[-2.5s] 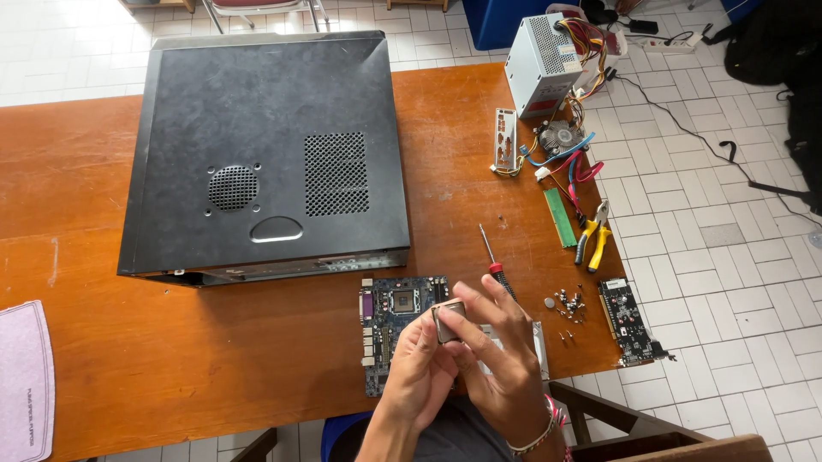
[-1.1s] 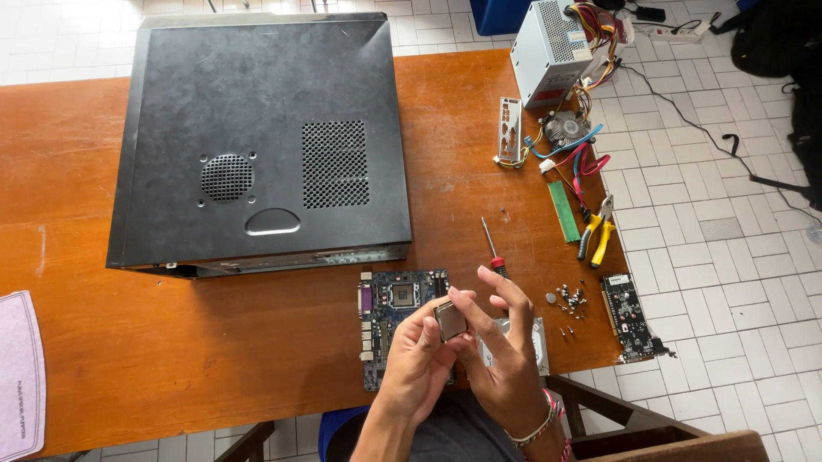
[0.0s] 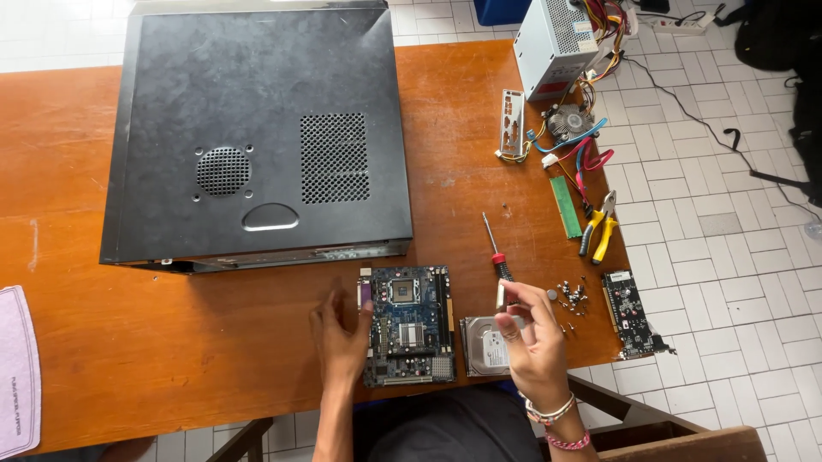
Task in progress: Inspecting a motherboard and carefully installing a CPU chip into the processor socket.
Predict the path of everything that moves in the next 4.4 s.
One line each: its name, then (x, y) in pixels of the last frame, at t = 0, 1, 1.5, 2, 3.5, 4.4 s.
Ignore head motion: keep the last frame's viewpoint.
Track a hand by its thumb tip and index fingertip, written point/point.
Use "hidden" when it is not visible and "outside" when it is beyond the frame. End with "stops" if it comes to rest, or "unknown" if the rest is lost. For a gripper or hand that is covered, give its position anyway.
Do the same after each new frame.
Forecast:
square CPU chip: (501, 296) (518, 290) (511, 299) (510, 299) (525, 294) (527, 301)
blue motherboard: (407, 326) (408, 327) (408, 340) (406, 340) (454, 373) (459, 375)
left hand: (368, 305)/(335, 289) (372, 310)/(360, 297) (377, 308)/(373, 298) (379, 306)/(351, 299) (414, 323)/(405, 314) (418, 324)/(412, 314)
right hand: (500, 316)/(502, 285) (525, 305)/(517, 277) (523, 309)/(506, 286) (527, 305)/(505, 288) (537, 306)/(526, 277) (539, 311)/(528, 282)

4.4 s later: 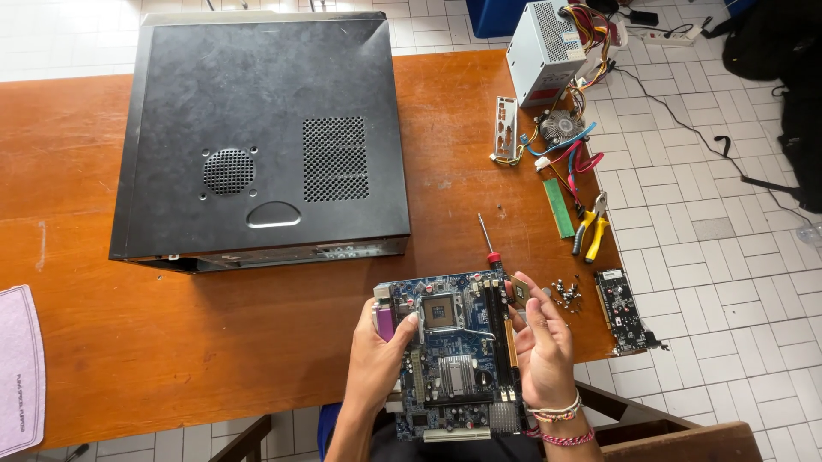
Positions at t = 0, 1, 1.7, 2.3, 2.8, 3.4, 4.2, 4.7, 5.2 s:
square CPU chip: (519, 294) (519, 295) (518, 287) (528, 287) (538, 286) (526, 301) (525, 309) stops
left hand: (414, 315)/(408, 307) (409, 328)/(403, 302) (404, 325)/(401, 299) (407, 330)/(401, 308) (404, 331)/(400, 306) (408, 336)/(395, 306) stops
right hand: (530, 303)/(520, 276) (530, 303)/(517, 276) (531, 301)/(515, 274) (531, 306)/(528, 270) (541, 308)/(542, 269) (543, 307)/(521, 278) (548, 313)/(518, 291) (543, 316)/(520, 282) (538, 316)/(520, 302)

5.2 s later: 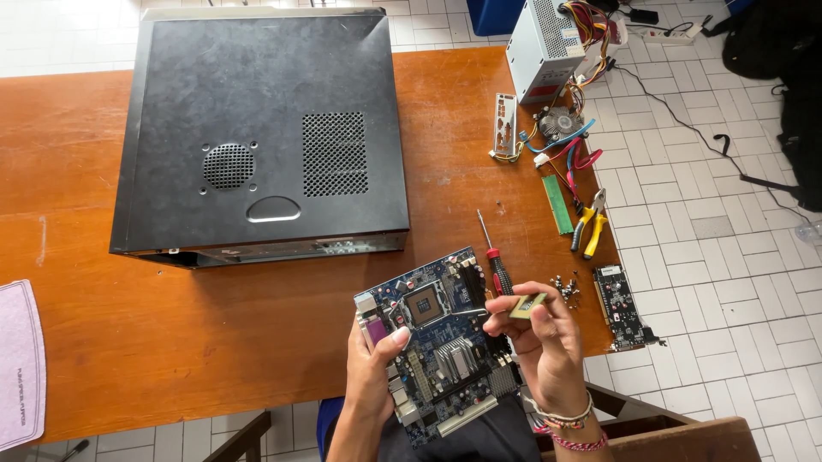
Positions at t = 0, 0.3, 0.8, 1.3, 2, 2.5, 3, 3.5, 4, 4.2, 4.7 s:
square CPU chip: (528, 305) (525, 312) (525, 307) (506, 311) (490, 320) (483, 324) (484, 312) (446, 318) (440, 320) (439, 320) (449, 313)
blue motherboard: (438, 346) (437, 346) (437, 345) (439, 346) (437, 348) (438, 348) (440, 350) (444, 361) stops
left hand: (405, 332)/(392, 302) (404, 331)/(391, 303) (405, 333)/(392, 304) (405, 333)/(393, 304) (410, 334)/(395, 303) (411, 334)/(396, 302) (409, 333)/(398, 302) (416, 331)/(407, 302) stops
right hand: (536, 310)/(518, 297) (540, 305)/(519, 306) (517, 326)/(510, 291) (499, 332)/(510, 277) (496, 335)/(488, 304) (476, 351)/(473, 307) (471, 332)/(485, 289) (446, 332)/(444, 299) (446, 336)/(436, 303) (446, 334)/(434, 301) (446, 332)/(449, 296)

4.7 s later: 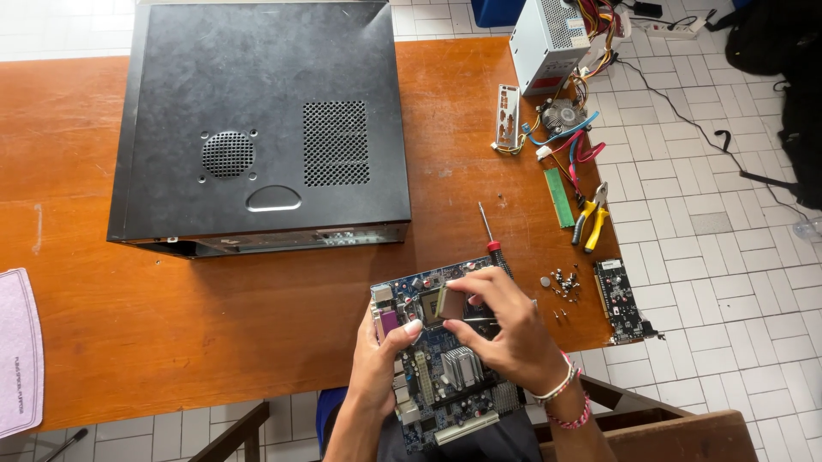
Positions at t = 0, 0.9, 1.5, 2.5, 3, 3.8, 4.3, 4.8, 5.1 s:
square CPU chip: (450, 304) (513, 279) (505, 289) (453, 305) (450, 308) (441, 310) stops
right hand: (447, 322)/(450, 287) (530, 290)/(512, 259) (507, 310)/(507, 267) (450, 322)/(449, 282) (450, 325)/(445, 289) (445, 327)/(437, 293) stops

